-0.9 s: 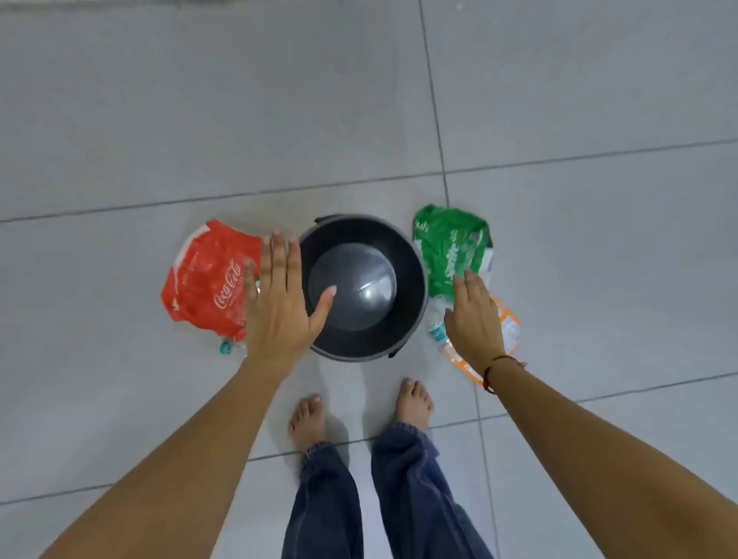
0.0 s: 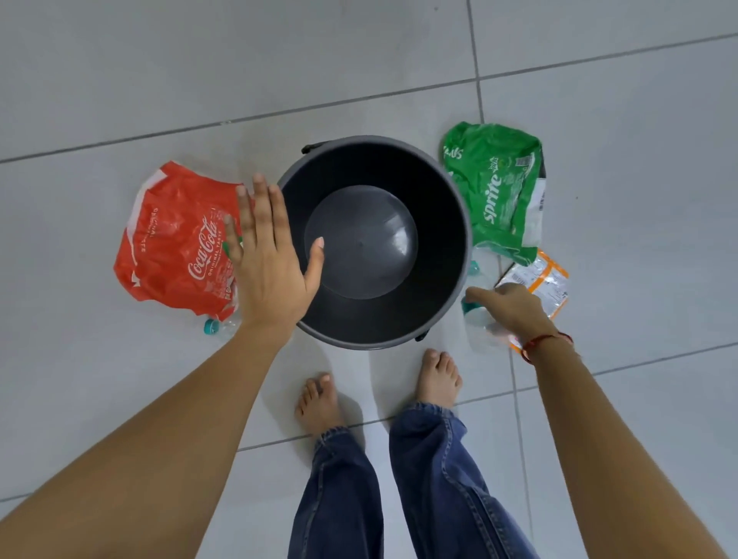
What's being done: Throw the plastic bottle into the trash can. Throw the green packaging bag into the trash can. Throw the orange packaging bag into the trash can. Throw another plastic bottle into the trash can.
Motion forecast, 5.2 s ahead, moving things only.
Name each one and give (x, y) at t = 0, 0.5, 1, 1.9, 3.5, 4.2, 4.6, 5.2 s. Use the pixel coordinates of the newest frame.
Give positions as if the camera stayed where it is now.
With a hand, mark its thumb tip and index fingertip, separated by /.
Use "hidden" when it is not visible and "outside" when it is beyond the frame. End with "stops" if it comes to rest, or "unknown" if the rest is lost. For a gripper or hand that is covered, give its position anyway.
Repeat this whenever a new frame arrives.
clear plastic bottle with teal label: (479, 307) (374, 251) (349, 234) hidden hidden hidden hidden hidden
green Sprite packaging bag: (496, 189) (496, 189) (495, 182) (390, 240) (387, 296) stops
orange and silver snack bag: (536, 290) (536, 290) (536, 290) (536, 290) (520, 227) (352, 238) (334, 250) (334, 250)
clear plastic bottle with teal label: (226, 328) (226, 328) (226, 328) (226, 328) (226, 328) (226, 328) (226, 328) (210, 356)
left hand: (318, 235)/(268, 184) (313, 235)/(267, 185) (310, 231)/(266, 184) (291, 233)/(266, 187) (308, 232)/(266, 184) (298, 229)/(268, 184) (235, 331)/(206, 348) (257, 341)/(194, 340)
right hand: (466, 291)/(484, 310) (369, 255)/(387, 229) (464, 213)/(519, 176) (416, 260)/(404, 212) (495, 255)/(500, 238) (321, 268)/(336, 223) (408, 196)/(440, 137) (400, 202)/(435, 143)

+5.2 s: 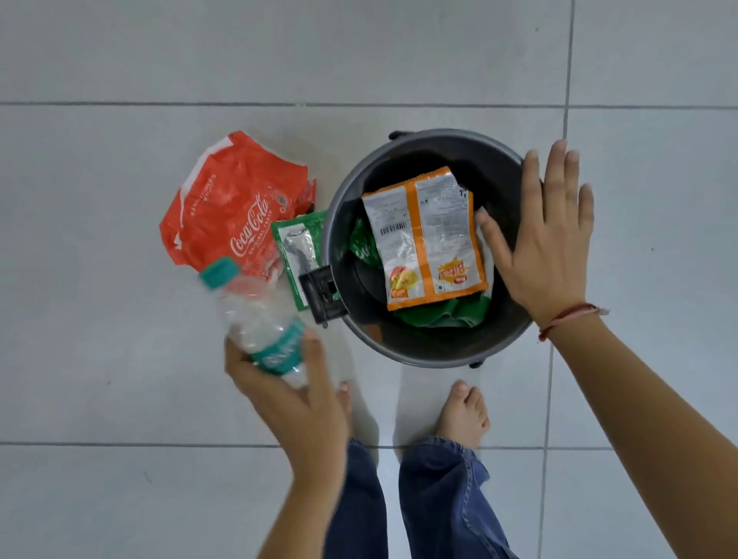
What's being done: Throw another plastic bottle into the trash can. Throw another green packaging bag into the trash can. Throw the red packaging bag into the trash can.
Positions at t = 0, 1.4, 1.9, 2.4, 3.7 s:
clear plastic bottle with teal label: (265, 328) (428, 249) (428, 249) (428, 249) hidden
small green pouch: (301, 254) (404, 213) (399, 254) (399, 254) hidden
red Coca-Cola packaging bag: (235, 210) (235, 210) (235, 210) (250, 210) (428, 226)
left hand: (303, 327)/(237, 311) (369, 313)/(370, 264) (414, 253)/(423, 208) (298, 342)/(292, 325) (481, 312)/(462, 256)
right hand: (485, 207)/(539, 150) (494, 203)/(539, 153) (501, 201)/(541, 155) (500, 202)/(541, 154) (513, 199)/(538, 154)

